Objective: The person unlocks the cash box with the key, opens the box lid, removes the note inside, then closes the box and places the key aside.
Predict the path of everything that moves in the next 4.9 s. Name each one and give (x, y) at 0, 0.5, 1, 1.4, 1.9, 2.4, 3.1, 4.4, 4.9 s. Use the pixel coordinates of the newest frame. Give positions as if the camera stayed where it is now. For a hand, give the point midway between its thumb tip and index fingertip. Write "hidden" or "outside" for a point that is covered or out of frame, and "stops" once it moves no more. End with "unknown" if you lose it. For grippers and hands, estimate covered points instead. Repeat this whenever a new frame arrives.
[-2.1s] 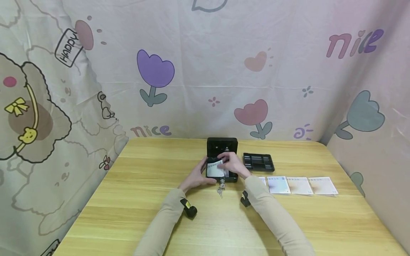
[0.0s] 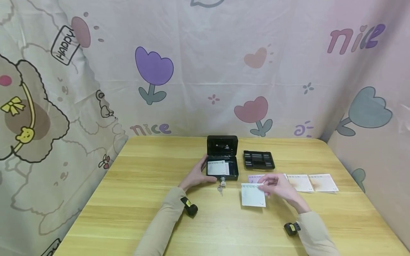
pale green folded banknote: (253, 195) (262, 202) (262, 202) (262, 203) (259, 208) stops
right hand: (256, 188) (266, 198) (265, 198) (265, 197) (262, 193) (249, 187) (232, 172) (221, 165) (219, 165)

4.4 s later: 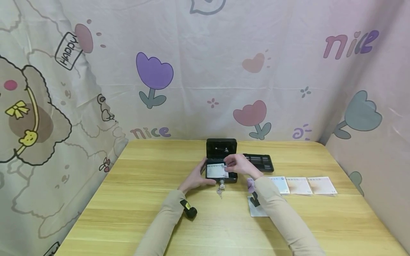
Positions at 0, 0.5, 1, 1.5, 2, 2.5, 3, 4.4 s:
pale green folded banknote: (216, 171) (216, 171) (216, 171) (216, 171) (216, 170) (216, 170) (217, 169) (227, 167)

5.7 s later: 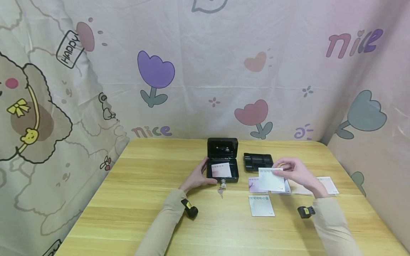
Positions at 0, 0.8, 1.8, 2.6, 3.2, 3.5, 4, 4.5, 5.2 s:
pale green folded banknote: (271, 179) (288, 194) (287, 205) (285, 205) (286, 207) (289, 206) stops
right hand: (271, 173) (286, 188) (286, 199) (287, 200) (293, 198) (295, 194) (288, 187) (277, 181) (260, 177)

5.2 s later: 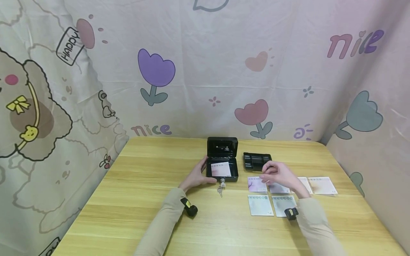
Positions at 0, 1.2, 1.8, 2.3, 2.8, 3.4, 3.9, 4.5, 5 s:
right hand: (260, 176) (230, 168) (223, 166) (220, 166) (219, 167) (220, 163) (217, 161) (212, 164) (212, 164)

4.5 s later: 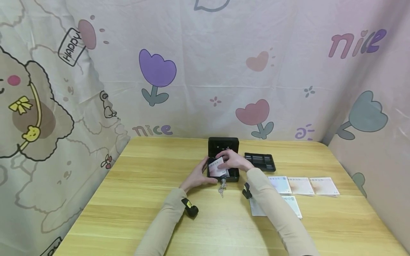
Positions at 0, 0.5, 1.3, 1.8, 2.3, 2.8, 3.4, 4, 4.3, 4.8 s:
pink folded banknote: (217, 168) (217, 168) (222, 165) (229, 163) (249, 170) (271, 175) (296, 184) (307, 193) (312, 197) (314, 203)
right hand: (213, 164) (213, 164) (219, 160) (228, 157) (249, 162) (272, 167) (296, 176) (308, 185) (312, 189) (313, 195)

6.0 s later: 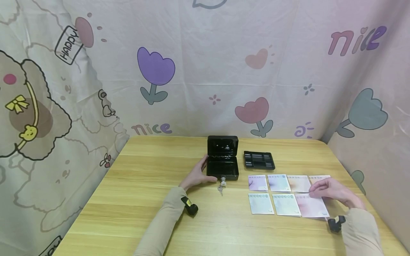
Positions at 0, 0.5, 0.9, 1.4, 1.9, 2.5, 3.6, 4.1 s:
right hand: (310, 197) (314, 188) (311, 182) (302, 177) (291, 170) (273, 166) (259, 161) (256, 161)

